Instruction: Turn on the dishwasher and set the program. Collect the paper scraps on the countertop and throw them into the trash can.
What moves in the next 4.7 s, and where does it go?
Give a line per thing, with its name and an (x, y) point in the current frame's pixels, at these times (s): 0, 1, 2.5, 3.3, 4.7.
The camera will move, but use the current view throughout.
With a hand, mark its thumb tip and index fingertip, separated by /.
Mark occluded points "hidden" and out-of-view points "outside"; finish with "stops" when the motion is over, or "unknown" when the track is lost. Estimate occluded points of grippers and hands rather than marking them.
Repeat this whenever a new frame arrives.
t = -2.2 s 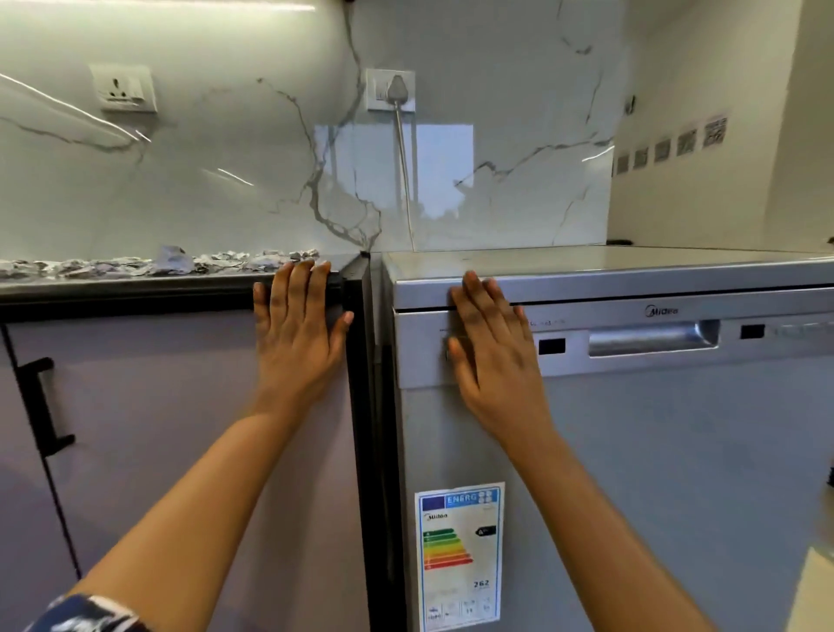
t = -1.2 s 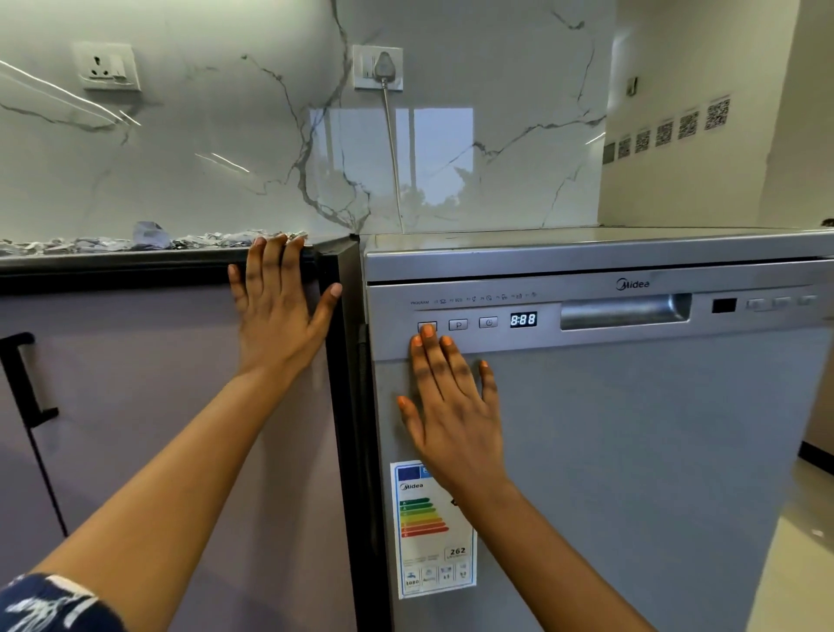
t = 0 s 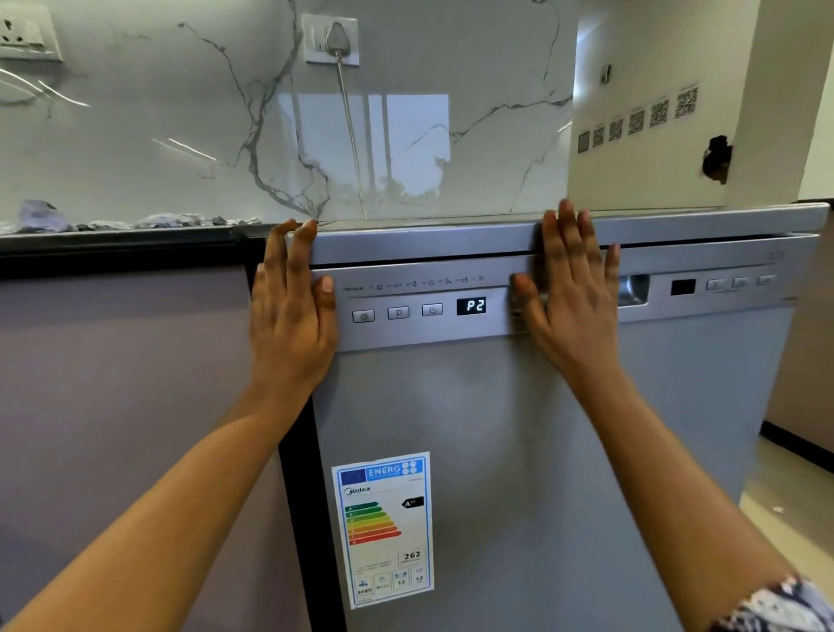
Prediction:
bunch of white paper scraps: (104, 223) (104, 223) (30, 208) (37, 212) (102, 281)
left hand: (323, 273)/(303, 219) (298, 273)/(310, 240) outside outside outside
right hand: (521, 270)/(555, 211) (527, 237)/(534, 231) (132, 182)/(173, 177) (16, 202)/(79, 206) (199, 200)/(208, 214)

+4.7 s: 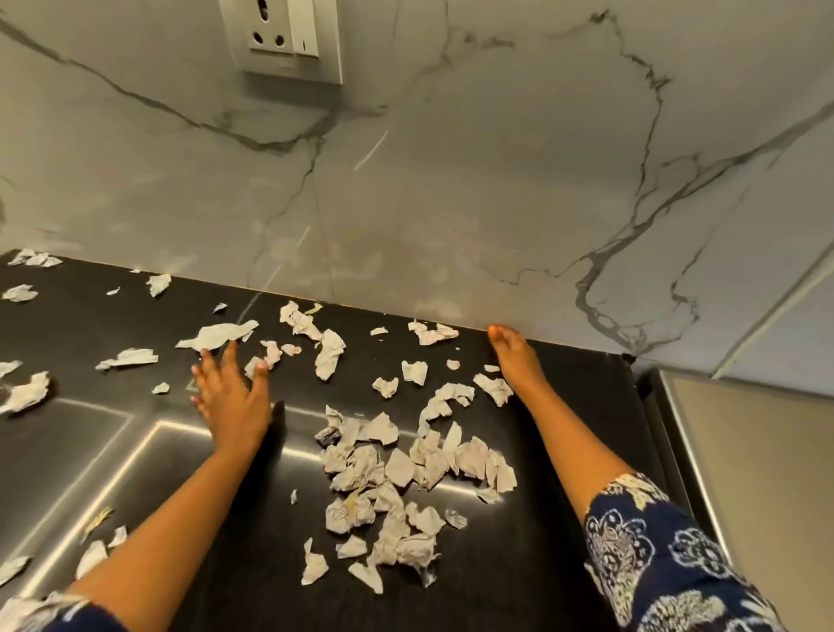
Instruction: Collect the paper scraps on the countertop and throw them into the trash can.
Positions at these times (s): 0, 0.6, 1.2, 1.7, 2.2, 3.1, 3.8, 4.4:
bunch of white paper scraps: (388, 476) (380, 452) (373, 442) (381, 448) (377, 444) (370, 443) (370, 444) (349, 479)
left hand: (259, 362)/(230, 344) (232, 350)/(220, 333) (307, 353)/(324, 343) (288, 358)/(272, 332) (270, 362)/(269, 334) (263, 356)/(267, 336) (267, 353)/(269, 333) (99, 447)/(116, 409)
right hand: (492, 330)/(489, 330) (390, 313)/(388, 311) (438, 346)/(457, 326) (397, 348)/(410, 323) (378, 330)/(380, 312) (365, 328)/(367, 314) (346, 354)/(336, 352) (310, 365)/(321, 362)

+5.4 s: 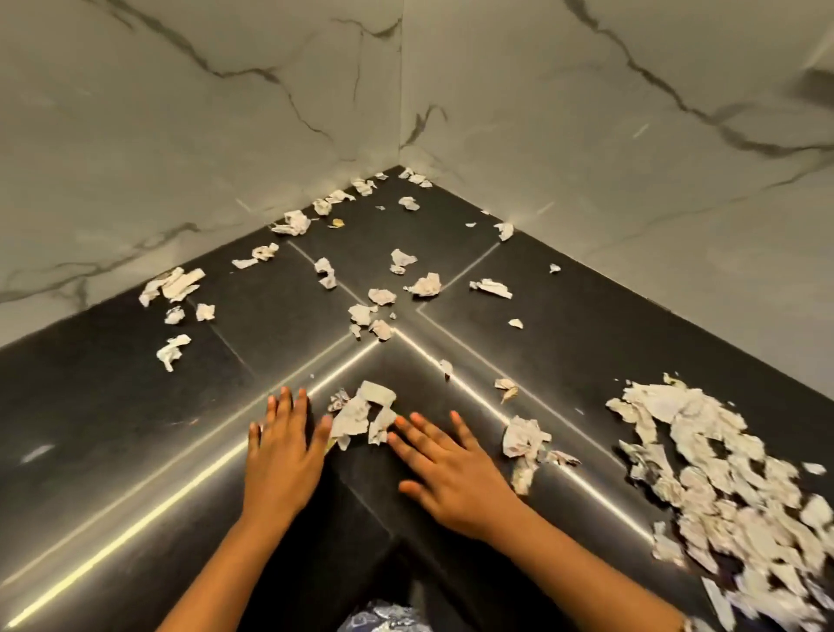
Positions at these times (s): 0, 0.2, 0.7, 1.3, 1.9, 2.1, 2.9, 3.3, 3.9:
bunch of white paper scraps: (723, 489) (735, 492) (724, 480) (477, 319) (451, 289) (457, 294) (460, 295) (442, 280) (419, 275)
left hand: (329, 412)/(298, 386) (405, 399)/(376, 362) (227, 370)/(185, 354) (268, 314)/(254, 290) (241, 296)/(241, 273) (161, 324)/(142, 308) (309, 247)/(290, 233) (337, 215)/(349, 218) (360, 224)/(365, 211)
right hand: (401, 480)/(396, 443) (486, 429)/(483, 389) (464, 360)/(480, 329) (341, 312)/(351, 282) (298, 358)/(285, 324) (267, 378)/(267, 357) (488, 228)/(505, 215) (443, 196)/(429, 215) (398, 231)/(384, 243)

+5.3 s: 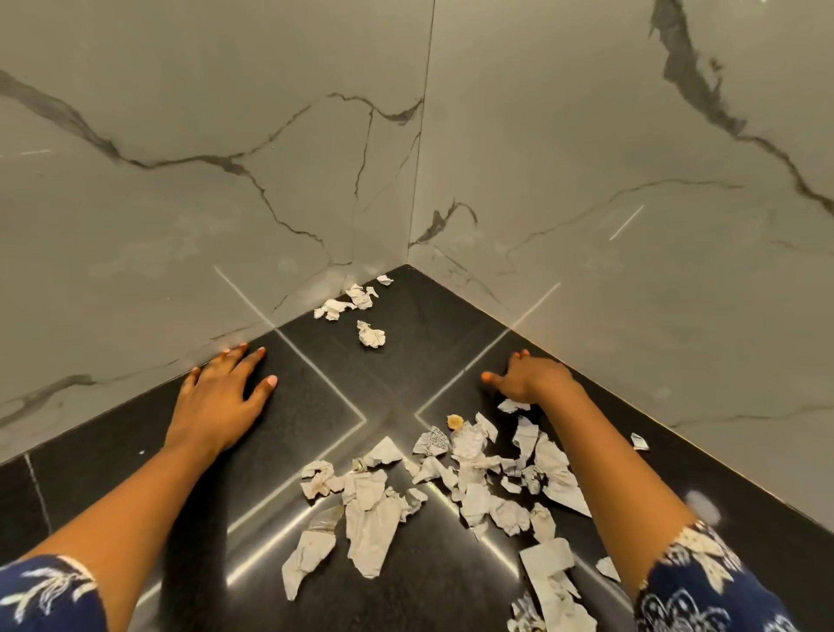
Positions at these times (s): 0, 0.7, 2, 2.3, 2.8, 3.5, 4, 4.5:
bunch of white paper scraps: (463, 489) (435, 482) (469, 493) (493, 489) outside outside outside outside
left hand: (271, 378)/(258, 345) (275, 378)/(262, 345) (401, 437)/(411, 401) (475, 392)/(456, 366) (593, 551)/(554, 488) (310, 532)/(287, 481) outside/(522, 580) (512, 547)/(483, 491)
right hand: (485, 370)/(513, 357) (377, 387)/(376, 386) (508, 424)/(482, 412) (593, 402)/(587, 385) (674, 559)/(580, 517) (510, 496)/(521, 449) outside/(655, 586) outside/(703, 612)

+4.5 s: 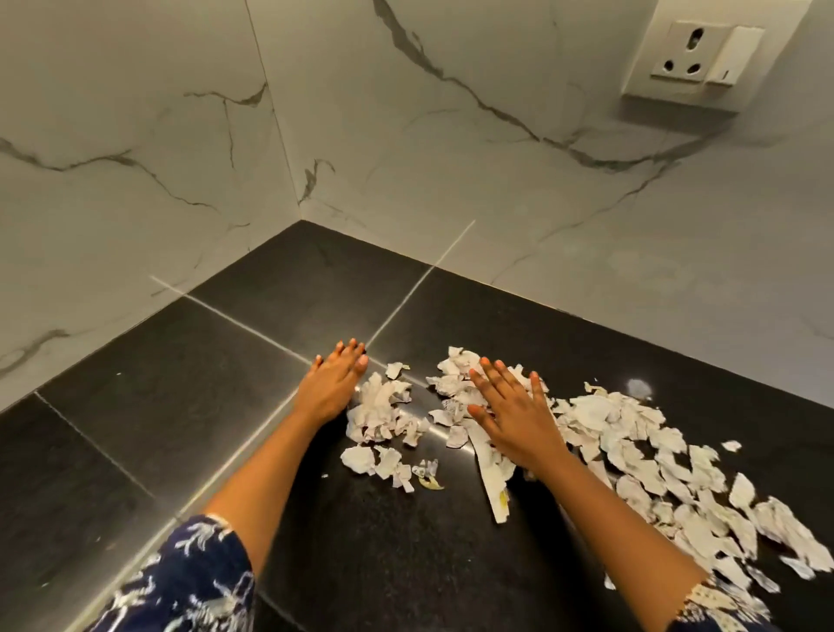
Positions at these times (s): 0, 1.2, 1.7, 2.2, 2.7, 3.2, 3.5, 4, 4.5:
bunch of white paper scraps: (489, 424) (552, 442) (590, 455) (601, 478) (595, 463) (539, 438) (548, 445) (547, 474) (549, 505)
left hand: (366, 356)/(358, 342) (503, 454)/(459, 418) (542, 469)/(492, 418) outside/(505, 565) (504, 539)/(464, 492) (484, 337)/(467, 336) (415, 333)/(395, 321) (511, 370)/(498, 352) (539, 371)/(510, 358)
right hand: (476, 404)/(475, 360) outside (745, 442)/(721, 421) outside (687, 513)/(722, 464) (600, 369)/(582, 355) (601, 323)/(574, 322) (589, 374)/(532, 380) (641, 394)/(626, 376)

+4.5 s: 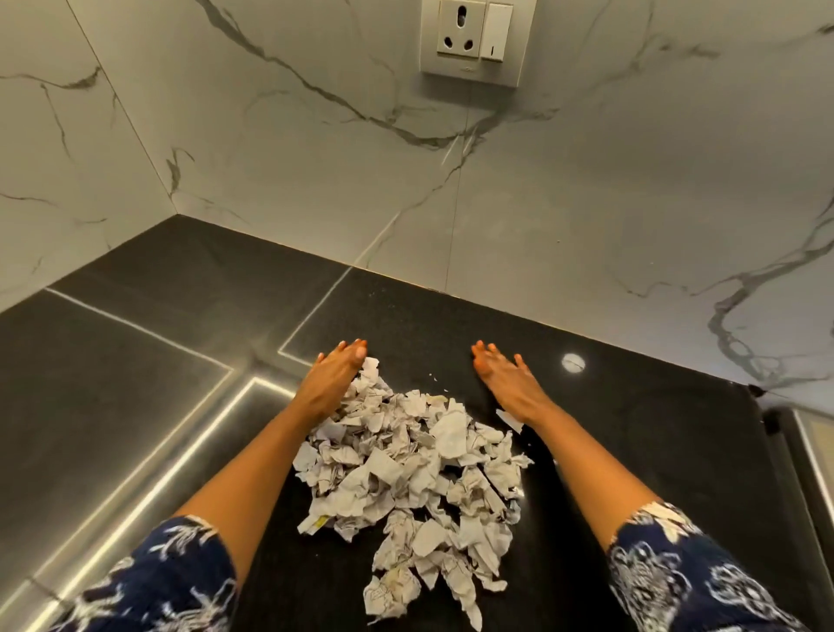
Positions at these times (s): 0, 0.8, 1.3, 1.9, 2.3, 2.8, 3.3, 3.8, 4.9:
bunch of white paper scraps: (410, 476) (406, 507) (402, 509) (402, 469) (415, 428) (425, 406) (403, 422) outside outside
left hand: (358, 344)/(363, 338) (331, 405)/(357, 391) (336, 488)/(329, 439) (373, 429)/(392, 414) (360, 399)/(403, 400) (364, 388)/(398, 372) (328, 446)/(376, 410) outside outside
right hand: (479, 360)/(476, 345) (433, 413)/(415, 402) (472, 479)/(476, 426) (415, 438)/(411, 425) (458, 413)/(416, 403) (484, 398)/(431, 388) (491, 414)/(424, 413) outside outside

